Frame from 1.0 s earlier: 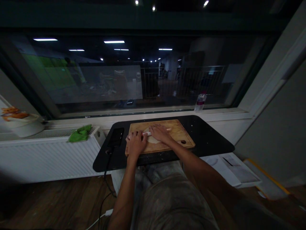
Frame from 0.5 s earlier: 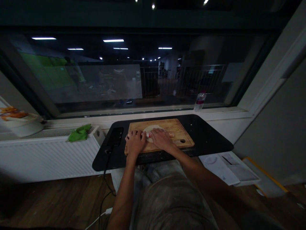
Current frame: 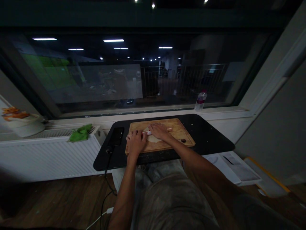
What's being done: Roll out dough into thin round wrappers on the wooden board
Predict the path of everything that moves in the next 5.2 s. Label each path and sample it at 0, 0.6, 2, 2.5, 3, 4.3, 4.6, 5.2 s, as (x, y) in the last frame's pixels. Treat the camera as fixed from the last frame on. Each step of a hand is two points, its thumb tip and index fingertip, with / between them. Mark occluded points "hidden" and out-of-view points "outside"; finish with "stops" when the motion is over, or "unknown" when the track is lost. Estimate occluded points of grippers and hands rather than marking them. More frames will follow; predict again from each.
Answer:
wooden rolling pin with red and white label: (150, 132) (152, 134) (150, 126) (150, 125) (150, 128) stops
left hand: (144, 133)/(142, 132) (144, 132)/(140, 125) (145, 133)/(141, 126) (145, 134)/(140, 127) stops
right hand: (149, 127)/(150, 128) (148, 130)/(151, 128) (148, 114)/(152, 119) unknown

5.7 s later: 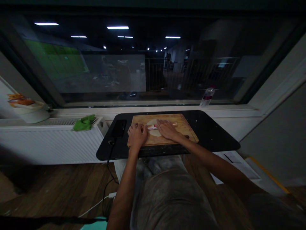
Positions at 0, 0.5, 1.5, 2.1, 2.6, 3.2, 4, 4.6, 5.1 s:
wooden rolling pin with red and white label: (154, 127) (157, 131) (156, 133) (157, 125) (162, 121) (160, 122) (164, 120) (160, 121) (161, 120)
left hand: (145, 126)/(143, 126) (144, 126)/(144, 126) (145, 125)/(142, 123) (145, 125)/(140, 121) (146, 127)/(145, 128) (145, 127)/(145, 128) (147, 128)/(146, 128) (149, 129)/(149, 128) (151, 128)/(150, 126)
right hand: (156, 124)/(155, 121) (164, 136)/(157, 126) (159, 135)/(158, 126) (156, 125)/(159, 121) (158, 118)/(158, 113) (158, 122)/(157, 117) (160, 117)/(158, 113) (157, 124)/(157, 116) (160, 120)/(159, 115)

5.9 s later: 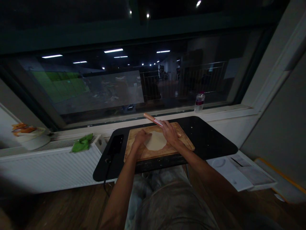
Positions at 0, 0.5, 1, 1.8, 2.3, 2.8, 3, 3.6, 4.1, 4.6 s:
wooden rolling pin with red and white label: (162, 125) (159, 128) (156, 134) (157, 138) (156, 134) (155, 133) (156, 135) (156, 134) stops
left hand: (150, 134)/(146, 135) (147, 136)/(145, 138) (142, 140)/(142, 142) (145, 141)/(146, 139) (144, 131)/(142, 128) unknown
right hand: (162, 126)/(158, 120) (159, 129)/(154, 123) (156, 134)/(152, 130) (162, 136)/(160, 133) (161, 129)/(160, 129) (161, 129)/(159, 129) (162, 130)/(163, 132) (153, 129)/(154, 131) unknown

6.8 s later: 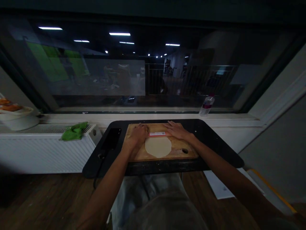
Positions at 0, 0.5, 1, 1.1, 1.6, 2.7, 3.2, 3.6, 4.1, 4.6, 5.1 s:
wooden rolling pin with red and white label: (157, 134) (159, 144) (160, 144) (161, 145) (157, 147) (158, 146) (158, 146) (159, 141) (160, 150) (159, 142) (158, 138)
flat round dough wrapper: (158, 146) (158, 146) (159, 147) (158, 147) (159, 149) (158, 140) stops
right hand: (166, 129)/(164, 124) (169, 139)/(167, 132) (168, 146)/(168, 142) (169, 146)/(169, 142) (167, 148)/(164, 143) (168, 140)/(165, 128) (168, 141)/(167, 128) (167, 134)/(163, 123) (170, 152)/(170, 135) (165, 135)/(165, 123) (162, 126)/(163, 120)

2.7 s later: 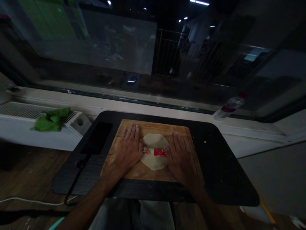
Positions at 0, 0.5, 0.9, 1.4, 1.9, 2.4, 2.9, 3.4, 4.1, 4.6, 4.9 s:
wooden rolling pin with red and white label: (154, 152) (155, 154) (156, 146) (155, 162) (157, 147) (157, 139) (156, 140) (155, 153) (153, 161) (152, 144) (152, 159)
left hand: (141, 137)/(141, 124) (142, 142)/(140, 126) (145, 131)/(144, 115) (141, 156)/(139, 136) (146, 134)/(144, 119) (149, 124)/(146, 111) (147, 129)/(145, 116) (147, 148)/(147, 135) (135, 150)/(138, 137) unknown
right hand: (168, 147)/(167, 132) (168, 150)/(170, 133) (168, 139)/(167, 124) (168, 164)/(173, 145) (166, 139)/(168, 124) (165, 125)/(167, 117) (164, 129)/(166, 118) (167, 148)/(172, 134) (173, 151)/(169, 140) (171, 138)/(170, 126) (172, 153)/(171, 138)

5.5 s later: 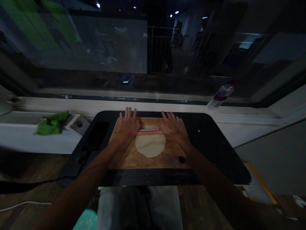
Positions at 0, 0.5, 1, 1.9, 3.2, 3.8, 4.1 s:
wooden rolling pin with red and white label: (149, 131) (150, 144) (150, 133) (151, 128) stops
left hand: (137, 122)/(136, 111) (137, 139)/(135, 124) (140, 117)/(137, 109) (140, 116)/(138, 106) (140, 122)/(137, 110) (142, 123)/(139, 113) (142, 124)/(139, 115)
right hand: (163, 122)/(163, 114) (167, 138)/(168, 128) (163, 120)/(164, 111) (162, 118)/(162, 107) (161, 121)/(162, 110) (161, 123)/(163, 112) (162, 124)/(165, 112)

